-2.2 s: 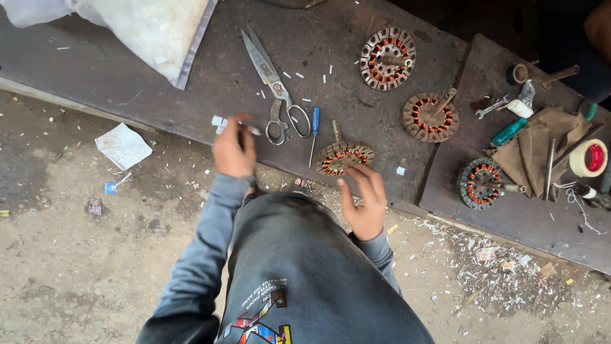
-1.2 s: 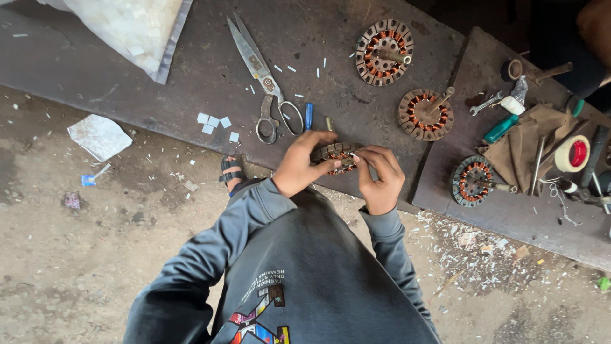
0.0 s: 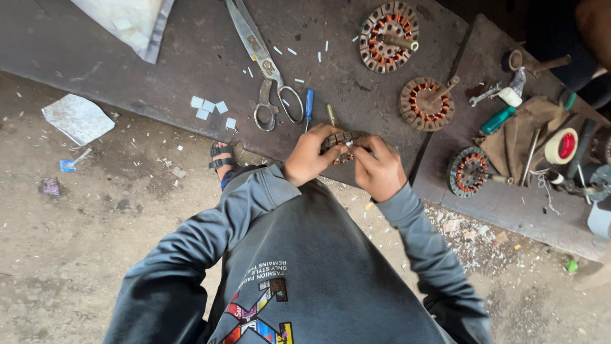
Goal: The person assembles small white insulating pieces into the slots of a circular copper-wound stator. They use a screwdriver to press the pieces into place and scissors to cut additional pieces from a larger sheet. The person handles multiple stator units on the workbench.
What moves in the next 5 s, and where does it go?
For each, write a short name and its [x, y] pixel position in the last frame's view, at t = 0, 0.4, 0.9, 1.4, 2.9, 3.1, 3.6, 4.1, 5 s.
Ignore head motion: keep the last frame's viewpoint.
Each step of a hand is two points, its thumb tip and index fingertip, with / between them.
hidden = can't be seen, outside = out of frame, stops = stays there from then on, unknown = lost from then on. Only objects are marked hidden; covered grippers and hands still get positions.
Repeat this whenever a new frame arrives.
copper-wound stator with brass shaft: [340, 147] [338, 148] [344, 147] [332, 177] [336, 161] [338, 152] [346, 152] stops
small white insulating square: [231, 123] [231, 123] [231, 123] [231, 123] [231, 123] [230, 124] [227, 127] [323, 162] [363, 150]
left hand: [344, 148]/[342, 135] [338, 152]/[342, 132] [345, 146]/[339, 135] [326, 182]/[328, 167] [329, 170]/[330, 148] [248, 132]/[247, 119] [236, 128]/[227, 120] [316, 154]/[318, 148] [350, 151]/[347, 132]
right hand: [361, 156]/[354, 149] [354, 159]/[346, 152] [345, 146]/[354, 129] [331, 187]/[347, 168] [335, 166]/[351, 147] [334, 148]/[353, 130] [334, 171]/[341, 161] [338, 170]/[334, 166] [366, 151]/[368, 146]

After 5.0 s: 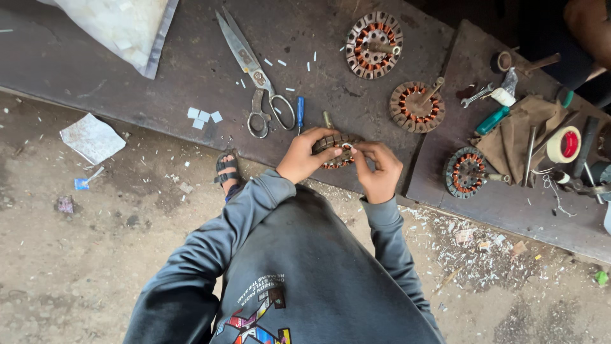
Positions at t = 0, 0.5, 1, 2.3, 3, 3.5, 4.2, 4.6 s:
copper-wound stator with brass shaft: [335, 151] [335, 150] [337, 151] [326, 190] [330, 175] [332, 175] [325, 157] [327, 155]
left hand: [340, 152]/[337, 134] [341, 152]/[337, 135] [344, 153]/[341, 137] [318, 194]/[323, 180] [319, 188]/[321, 170] [319, 187]/[321, 168] [323, 158]/[316, 134] [320, 160]/[311, 133]
right hand: [355, 151]/[357, 146] [358, 151]/[354, 146] [362, 150]/[355, 145] [323, 197]/[338, 178] [328, 184]/[343, 153] [329, 183]/[336, 162] [349, 152]/[353, 136] [284, 107]/[307, 111]

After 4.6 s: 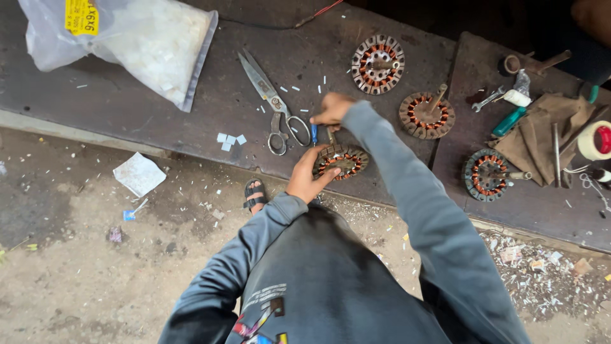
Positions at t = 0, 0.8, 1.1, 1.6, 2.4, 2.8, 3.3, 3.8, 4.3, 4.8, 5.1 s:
blue-handled screwdriver: [314, 136] [371, 129] [366, 127] [362, 128] [360, 122] [374, 137] [379, 147] [379, 144] [399, 134] [387, 128] [375, 126]
left hand: [337, 170]/[327, 145] [342, 164]/[338, 145] [342, 163]/[337, 144] [342, 163]/[337, 143] [341, 163]/[336, 146] [341, 163]/[336, 146] [341, 164]/[337, 146] [345, 161]/[342, 147] stops
right hand: [301, 124]/[322, 126] [381, 117]/[392, 115] [374, 123]/[380, 113] [370, 122]/[371, 110] [354, 132]/[359, 119] [370, 142]/[368, 134] [388, 144]/[391, 141] [391, 136]/[393, 134] [418, 125]/[421, 115] [402, 122]/[403, 113] [375, 127]/[375, 117]

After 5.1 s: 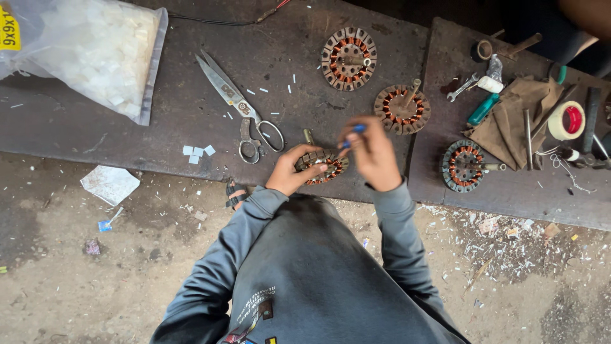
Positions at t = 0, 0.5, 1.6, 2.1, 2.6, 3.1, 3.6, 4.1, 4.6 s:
copper-wound stator with brass shaft: [320, 166] [315, 167] [312, 145] [313, 171] stops
blue-handled screwdriver: [347, 142] [377, 115] [339, 121] [346, 156] stops
small white insulating square: [198, 151] [198, 151] hidden [289, 144] [309, 153] [318, 159] [333, 165] [327, 162] [320, 162]
small white insulating square: [210, 150] [210, 150] [222, 163] [230, 176] stops
left hand: [324, 169]/[319, 153] [316, 171]/[311, 153] [219, 167]/[226, 148] [282, 145]/[284, 134] [303, 152]/[307, 142] [311, 156]/[311, 143] [321, 164]/[319, 149] stops
right hand: [348, 134]/[347, 123] [375, 123]/[380, 109] [315, 130]/[321, 115] [305, 157]/[305, 141] [318, 158]/[314, 145] [324, 163]/[323, 150] [340, 165]/[340, 160] [337, 167]/[332, 163] [333, 169]/[328, 164]

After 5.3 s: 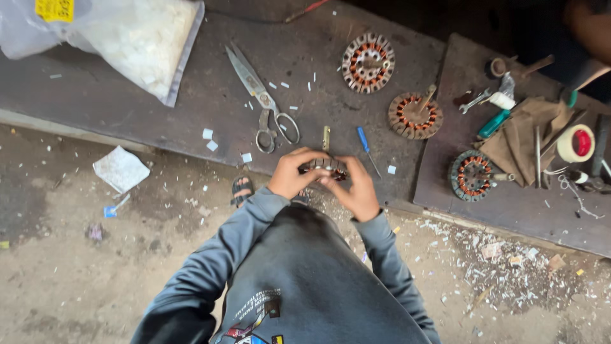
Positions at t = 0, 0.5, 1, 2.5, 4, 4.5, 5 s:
copper-wound stator with brass shaft: [323, 169] [321, 193] [319, 195] [325, 168] [325, 121] [309, 117] [309, 117]
left hand: [323, 173]/[325, 158] [318, 199]/[322, 185] [320, 203]/[322, 188] [326, 177]/[325, 158] [131, 127]/[104, 100] unknown
right hand: [323, 180]/[337, 160] [312, 207]/[330, 180] [306, 213]/[329, 182] [336, 171]/[334, 157] [330, 116]/[338, 116] [329, 163]/[356, 157] [354, 223]/[364, 222]

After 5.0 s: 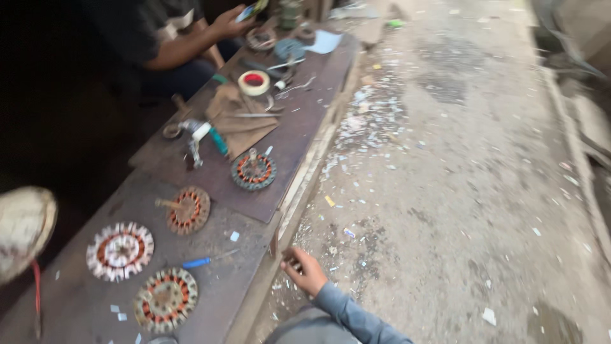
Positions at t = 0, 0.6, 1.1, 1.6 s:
plastic bag of white pieces with yellow label: hidden hidden [410, 124] [437, 106]
left hand: [169, 312]/[137, 308] [271, 266]/[260, 248] [415, 111]/[416, 103] [436, 36]/[440, 30]
right hand: [283, 265]/[284, 254] [377, 201]/[375, 197] [407, 133]/[414, 99] [437, 99]/[449, 91]

